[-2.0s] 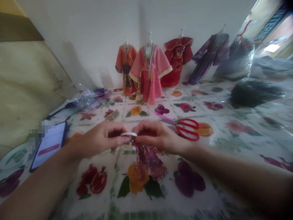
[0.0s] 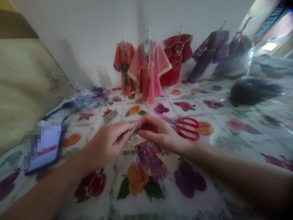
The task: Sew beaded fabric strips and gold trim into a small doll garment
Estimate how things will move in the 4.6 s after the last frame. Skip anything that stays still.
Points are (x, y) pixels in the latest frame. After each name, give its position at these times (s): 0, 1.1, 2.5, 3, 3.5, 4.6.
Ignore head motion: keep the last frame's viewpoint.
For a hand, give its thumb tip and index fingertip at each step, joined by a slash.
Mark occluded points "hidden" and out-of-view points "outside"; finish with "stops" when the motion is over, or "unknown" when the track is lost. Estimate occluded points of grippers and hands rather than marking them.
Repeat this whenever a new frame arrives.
red-handled scissors: (182, 126) hidden (186, 133) (173, 152) stops
small white tape roll: (132, 126) (132, 132) (134, 129) (139, 136) stops
left hand: (132, 133)/(132, 137) (135, 130)/(134, 130) (133, 128)/(135, 125) (141, 136)/(142, 133) (144, 141)/(146, 137) (144, 142)/(147, 139)
right hand: (139, 132)/(139, 129) (150, 111)/(147, 108) (185, 141)/(173, 123) (170, 160)/(161, 142) (169, 162)/(159, 146) (167, 161)/(159, 145)

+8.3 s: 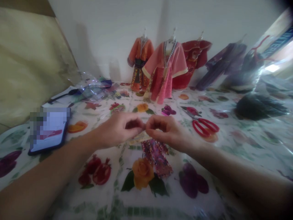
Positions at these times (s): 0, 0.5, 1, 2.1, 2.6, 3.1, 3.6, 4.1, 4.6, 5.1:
left hand: (144, 130)/(142, 132) (142, 131)/(142, 135) (137, 130)/(137, 132) (134, 135)/(135, 136) (134, 133)/(134, 135) (132, 133)/(135, 133) (133, 133)/(134, 135) (134, 137)/(136, 138) (136, 137)/(138, 139) (135, 130)/(137, 131)
right hand: (150, 133)/(149, 135) (150, 133)/(149, 134) (148, 130)/(145, 129) (149, 132)/(146, 132) (148, 134)/(143, 134) (147, 128)/(152, 131) (147, 134)/(142, 132) (150, 134)/(143, 130) (152, 135)/(143, 136) (150, 131)/(148, 134)

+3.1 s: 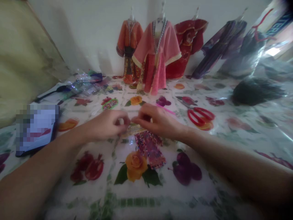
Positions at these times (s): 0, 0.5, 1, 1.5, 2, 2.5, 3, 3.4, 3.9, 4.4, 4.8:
purple beaded doll garment with gold trim: (148, 147) (149, 148) (150, 148) (150, 146) (151, 144) (150, 144) (149, 144) (149, 144) (149, 153) (150, 156) (149, 157)
left hand: (124, 127)/(128, 126) (125, 126)/(126, 128) (126, 131)/(129, 132) (127, 131)/(129, 133) (125, 124)/(128, 124) (130, 129)/(131, 129) (130, 128)/(131, 130) (129, 127)/(130, 128) (128, 132)/(127, 136) stops
right hand: (138, 120)/(144, 123) (140, 127)/(134, 125) (142, 126)/(135, 123) (144, 127)/(135, 129) (142, 123)/(140, 126) (143, 122)/(138, 125) (143, 122)/(137, 124) (141, 125)/(138, 126) (142, 131)/(135, 135) (143, 136)/(136, 139) (141, 136)/(132, 139)

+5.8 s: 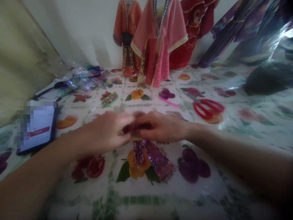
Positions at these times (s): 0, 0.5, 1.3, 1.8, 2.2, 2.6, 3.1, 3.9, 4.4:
left hand: (130, 133)/(126, 134) (130, 123)/(129, 126) (130, 124)/(130, 127) (132, 125)/(131, 126) (131, 125)/(131, 127) (132, 125)/(130, 126) (131, 125)/(131, 126) (129, 124)/(130, 125) (132, 117)/(137, 122)
right hand: (140, 134)/(135, 139) (143, 129)/(139, 133) (142, 126)/(138, 130) (142, 126)/(135, 129) (142, 126)/(136, 130) (142, 126)/(135, 130) (144, 125)/(138, 130) (143, 124)/(139, 130) (142, 125)/(140, 131)

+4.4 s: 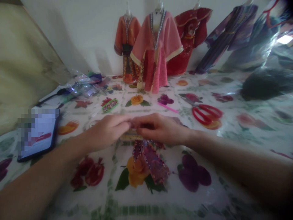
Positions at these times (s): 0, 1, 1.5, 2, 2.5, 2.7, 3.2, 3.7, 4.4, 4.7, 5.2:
left hand: (132, 123)/(136, 128) (130, 133)/(129, 137) (132, 132)/(130, 136) (134, 131)/(132, 133) (134, 131)/(133, 134) (132, 132)/(131, 134) (132, 132)/(131, 134) (133, 132)/(133, 134) (127, 132)/(127, 136) (128, 126)/(129, 126) (133, 130)/(130, 132)

